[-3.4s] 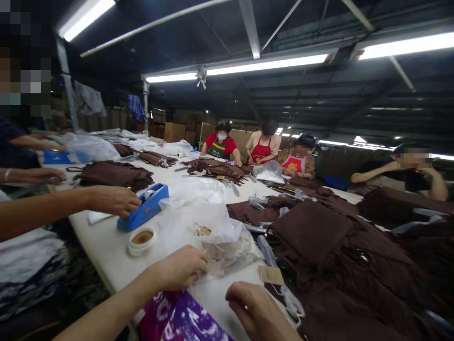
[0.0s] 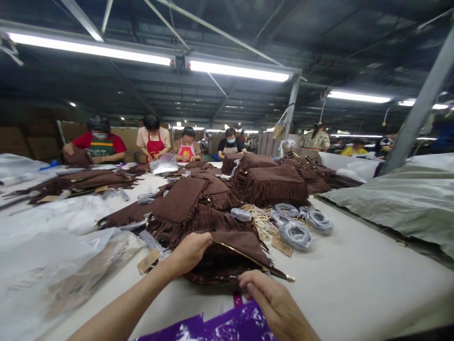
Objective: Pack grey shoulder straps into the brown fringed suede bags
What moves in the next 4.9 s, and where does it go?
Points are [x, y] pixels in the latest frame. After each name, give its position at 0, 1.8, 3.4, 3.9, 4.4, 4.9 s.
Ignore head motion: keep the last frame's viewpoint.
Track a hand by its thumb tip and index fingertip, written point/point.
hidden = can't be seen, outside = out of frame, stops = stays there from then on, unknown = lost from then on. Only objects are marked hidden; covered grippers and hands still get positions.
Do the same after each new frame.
brown fringed suede bag: [227, 258] [229, 249] [233, 239] [234, 243] [236, 248] [238, 246]
coiled grey shoulder strap: [241, 215] [241, 215] [241, 215] [228, 209] [202, 238] [207, 241]
left hand: [209, 243]/[206, 253] [206, 238]/[202, 243] [250, 216]/[248, 225] [244, 212]/[245, 211] [203, 236]/[207, 235] [208, 237]/[212, 234]
right hand: [249, 283]/[241, 295] [198, 256]/[200, 267] unknown

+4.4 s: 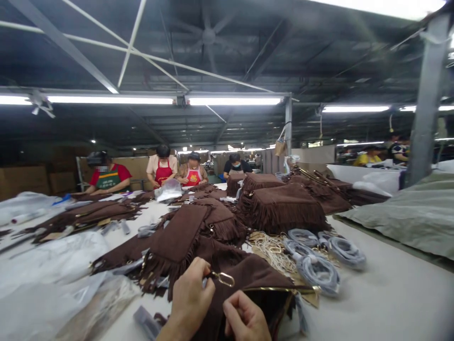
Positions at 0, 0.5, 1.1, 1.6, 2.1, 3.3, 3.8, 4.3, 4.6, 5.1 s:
brown fringed suede bag: [248, 294] [250, 291] [250, 292] [248, 295] [245, 296] [246, 294] [243, 300] [239, 302] [239, 302] [243, 302]
coiled grey shoulder strap: [203, 283] [209, 287] hidden hidden [202, 307] [195, 312] [191, 317] [189, 320] stops
left hand: [204, 282]/[208, 280] [210, 282]/[214, 279] [220, 287]/[221, 299] [221, 290]/[224, 296] [237, 325]/[240, 339] [236, 311]/[232, 318] [231, 303]/[230, 309] [229, 305]/[227, 318] [224, 309]/[222, 322] [225, 308]/[222, 320]
right hand: [224, 298]/[227, 317] [223, 298]/[229, 319] [223, 298]/[226, 317] [222, 301]/[223, 318] [255, 286]/[253, 293] [246, 289]/[243, 284] [241, 295]/[240, 291] [231, 302]/[226, 305] [230, 304]/[228, 321] [231, 305]/[229, 324]

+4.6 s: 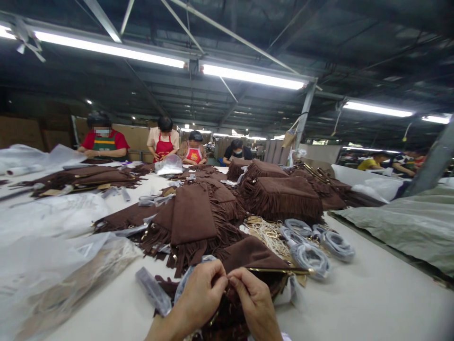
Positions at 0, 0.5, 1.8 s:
coiled grey shoulder strap: [190, 283] [191, 284] [241, 314]
left hand: [224, 279]/[222, 289] [224, 278]/[221, 287] [207, 281]/[219, 287]
right hand: [231, 275]/[227, 289] [232, 276]/[227, 291] [250, 334]/[246, 331]

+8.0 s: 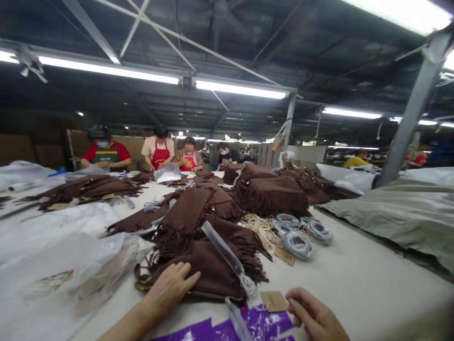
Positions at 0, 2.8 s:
brown fringed suede bag: [200, 270] [215, 249]
left hand: [181, 287]/[200, 275] [11, 333]/[24, 335]
right hand: [284, 297]/[284, 305] [125, 330]/outside

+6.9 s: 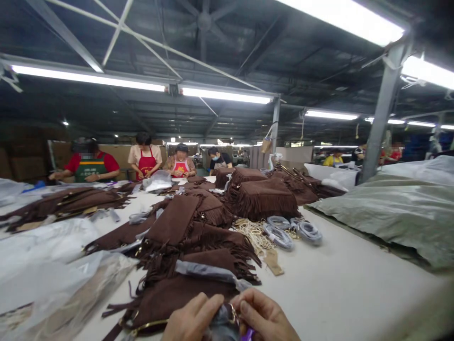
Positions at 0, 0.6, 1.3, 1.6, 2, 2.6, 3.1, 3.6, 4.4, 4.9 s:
coiled grey shoulder strap: [223, 327] [198, 321] [206, 326] [213, 332] outside outside outside outside stops
left hand: [199, 337]/[223, 300] [205, 316]/[213, 329] [202, 312]/[208, 317] [221, 301]/[223, 312] [230, 282]/[230, 295] [174, 277]/[173, 288] [173, 274]/[177, 278] [208, 296]/[226, 296] [217, 289]/[227, 283] [222, 286]/[231, 287]
right hand: [241, 303]/[236, 313] [219, 277]/[220, 291] unknown

